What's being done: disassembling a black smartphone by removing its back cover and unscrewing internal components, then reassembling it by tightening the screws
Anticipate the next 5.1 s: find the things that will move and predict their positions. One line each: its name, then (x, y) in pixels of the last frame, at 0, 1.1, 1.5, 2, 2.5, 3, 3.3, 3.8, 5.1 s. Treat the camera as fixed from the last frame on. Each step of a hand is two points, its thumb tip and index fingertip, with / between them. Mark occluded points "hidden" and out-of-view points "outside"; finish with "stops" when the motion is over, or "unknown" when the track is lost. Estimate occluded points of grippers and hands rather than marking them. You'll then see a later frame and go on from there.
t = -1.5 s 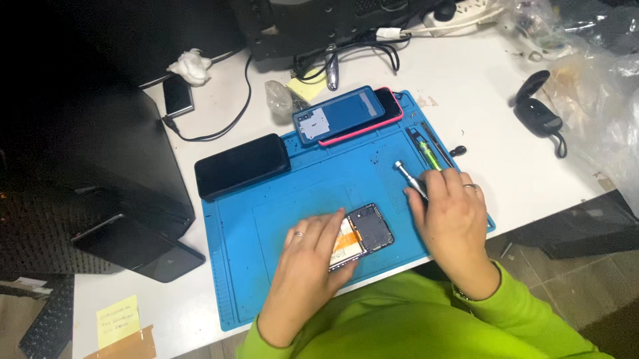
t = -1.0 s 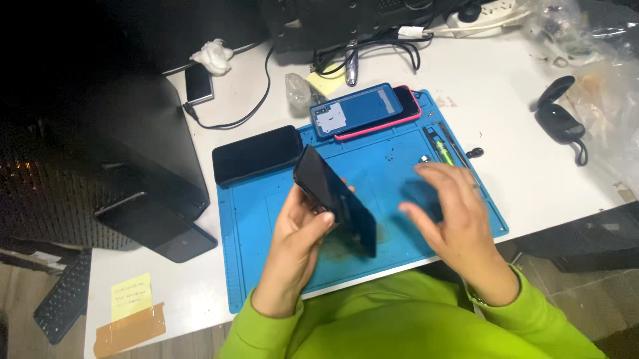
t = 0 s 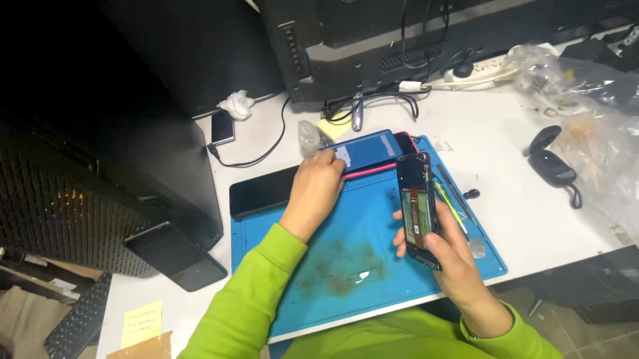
smartphone with blue back: (418, 209) (409, 227) (400, 242) (388, 244) (381, 242) (358, 237) (366, 243) (351, 259) (359, 289)
blue phone back cover: (361, 153) (331, 222) (349, 238) (357, 231) (371, 237) (355, 228) (359, 233) (350, 250) (356, 286)
left hand: (340, 177)/(336, 174) (326, 216)/(302, 185) (341, 223)/(350, 199) (352, 237)/(364, 200) (399, 260)/(363, 197) (362, 248)/(361, 203) (351, 254)/(365, 222) (337, 270)/(339, 250) (344, 288)/(344, 268)
right hand: (428, 234)/(413, 199) (407, 254)/(404, 213) (398, 271)/(397, 241) (385, 270)/(398, 232) (376, 277)/(384, 233) (371, 276)/(385, 222) (375, 265)/(380, 224) (388, 259)/(387, 250) (373, 285)/(363, 271)

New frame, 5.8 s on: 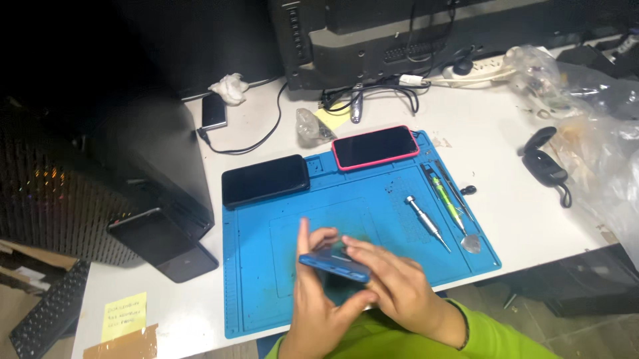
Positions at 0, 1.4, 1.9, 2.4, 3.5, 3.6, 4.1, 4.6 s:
smartphone with blue back: (335, 269) (391, 140) (388, 143) (373, 144) stops
black protective phone case: (266, 182) (266, 182) (266, 182) (266, 182) (378, 245) (366, 236) (345, 281) (375, 295)
black smartphone: (266, 178) (266, 178) (266, 178) (266, 178) (376, 245) (365, 236) (342, 282) (369, 290)
left hand: (373, 292)/(302, 223) (391, 163)/(384, 123) (378, 171)/(379, 136) (380, 155)/(372, 107) (367, 279)/(375, 203) (350, 241)/(313, 176) (346, 291)/(350, 270) (405, 323)/(375, 299)
right hand: (362, 282)/(350, 250) (397, 267)/(392, 258) (396, 271)/(387, 259) (396, 272)/(389, 261) (417, 247)/(398, 231) (413, 254)/(394, 230) (358, 308)/(354, 261) (400, 331)/(377, 284)

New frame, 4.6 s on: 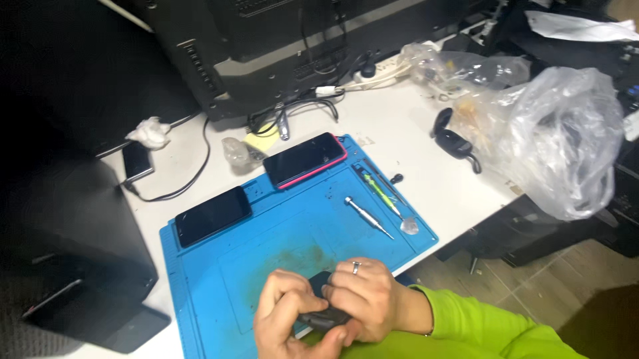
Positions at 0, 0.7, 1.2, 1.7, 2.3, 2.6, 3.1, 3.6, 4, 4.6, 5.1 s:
black protective phone case: (321, 307) (323, 273) (318, 226) (314, 236) (202, 196) (201, 200) (211, 212) (203, 219) stops
black smartphone: (321, 302) (320, 282) (318, 258) (306, 265) (341, 226) (347, 231) (357, 231) (340, 245) (252, 257) (270, 266) (265, 270)
thin metal pry pick: (409, 226) (409, 226) (409, 226) (409, 226) (409, 226) (409, 226) (409, 226) (409, 226) (408, 229) (337, 249) (302, 246)
left hand: (346, 327)/(323, 311) (337, 300)/(319, 244) (330, 220)/(352, 193) (301, 215)/(341, 190) (147, 205)/(130, 195) (162, 213)/(158, 190) (166, 220)/(166, 195) (355, 276)/(354, 234) (237, 270)/(282, 249) (306, 272)/(263, 236) (317, 281)/(268, 237)
right hand: (346, 335)/(326, 295) (351, 268)/(357, 262) (328, 235)/(338, 222) (364, 222)/(362, 221) (392, 181)/(380, 180) (388, 184)/(376, 180) (386, 186)/(373, 182) (359, 198)/(337, 190) (414, 227)/(411, 218) (345, 247)/(340, 245) (309, 242)/(308, 245)

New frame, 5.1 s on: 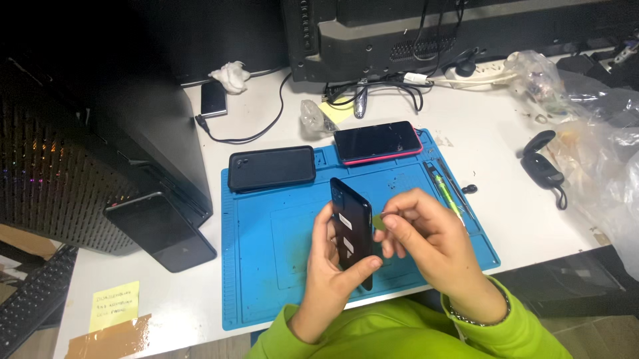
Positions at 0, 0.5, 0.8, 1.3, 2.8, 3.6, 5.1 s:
black smartphone: (353, 231) (351, 231) (351, 230) (351, 230) (311, 223) (308, 223) (318, 225)
black phone back cover: (350, 231) (348, 231) (349, 230) (349, 230) (309, 225) (305, 225) (313, 228)
thin metal pry pick: (378, 221) (374, 223) (373, 224) (371, 234) (355, 259) (348, 261) (360, 260)
left hand: (378, 260)/(334, 204) (376, 259)/(329, 202) (375, 260)/(330, 198) (352, 239)/(331, 201) (320, 225)/(317, 205) (309, 222)/(316, 209) (317, 226)/(330, 210)
right hand: (388, 220)/(384, 222) (381, 220)/(380, 222) (385, 221)/(381, 223) (378, 232)/(376, 236) (370, 259)/(356, 256) (359, 268)/(357, 259) (372, 259)/(371, 254)

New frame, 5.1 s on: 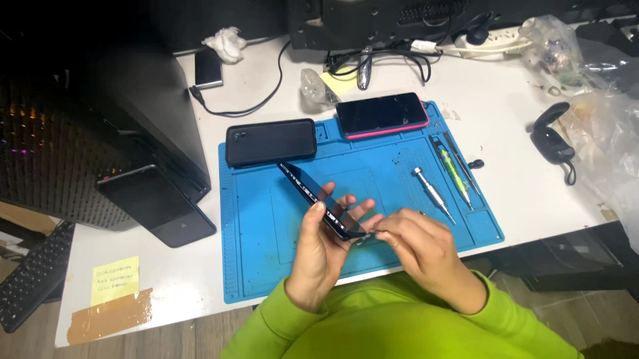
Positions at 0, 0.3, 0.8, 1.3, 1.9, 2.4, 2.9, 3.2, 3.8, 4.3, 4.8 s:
black smartphone: (321, 201) (321, 202) (323, 199) (326, 202) (340, 204) (360, 192) (369, 196) (374, 194) (384, 186) (381, 184) (377, 181)
black phone back cover: (316, 204) (317, 205) (321, 202) (326, 204) (339, 206) (359, 192) (367, 195) (369, 193) (373, 184) stops
thin metal pry pick: (366, 237) (365, 237) (363, 238) (417, 226) (479, 212) (485, 225) stops
left hand: (320, 202)/(334, 186) (321, 206)/(332, 188) (327, 200)/(335, 189) (334, 209)/(338, 186) (351, 214)/(353, 184) (386, 220)/(367, 176) (386, 223)/(369, 181) (393, 224)/(364, 178) (396, 221)/(371, 170) (396, 220)/(353, 163) (392, 222)/(356, 165)
right hand: (378, 236)/(377, 231) (368, 230)/(366, 234) (370, 240)/(376, 234) (378, 237)/(387, 243) (481, 227)/(481, 202) (380, 243)/(375, 183) (393, 225)/(372, 189) (386, 228)/(374, 189) (390, 220)/(380, 189) (390, 218)/(383, 191) (390, 211)/(385, 185)

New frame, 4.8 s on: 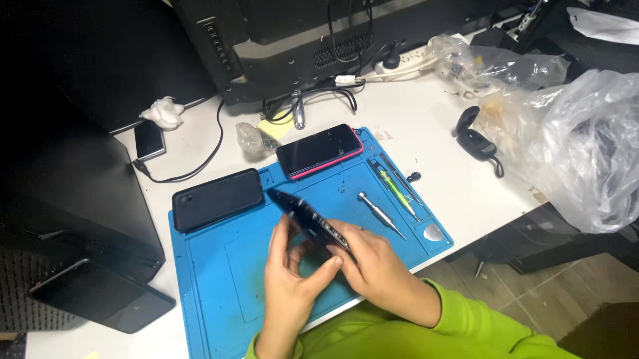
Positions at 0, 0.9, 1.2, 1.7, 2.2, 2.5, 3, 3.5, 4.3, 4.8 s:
black smartphone: (316, 221) (325, 220) (353, 192) (358, 195) (355, 200) (354, 195) (325, 244) (343, 260) (332, 264) (338, 264)
black phone back cover: (306, 224) (289, 245) (267, 236) (252, 240) (237, 241) stops
silver precision screwdriver: (380, 214) (380, 214) (380, 214) (380, 214) (380, 214) (380, 214) (380, 214) (380, 214) (382, 191) (392, 188)
left hand: (337, 258)/(295, 209) (329, 261)/(285, 215) (292, 246)/(251, 213) (317, 286)/(312, 246) (293, 260)/(289, 236) (319, 246)/(299, 211) (336, 272)/(310, 218) (343, 290)/(325, 227) (310, 304)/(290, 249) (314, 303)/(294, 252)
right hand: (333, 248)/(324, 223) (346, 239)/(336, 218) (351, 225)/(346, 203) (352, 231)/(347, 206) (350, 235)/(343, 212) (356, 233)/(343, 205) (343, 272)/(342, 266) (399, 206)/(404, 174) (394, 198)/(392, 168) (397, 190)/(408, 157)

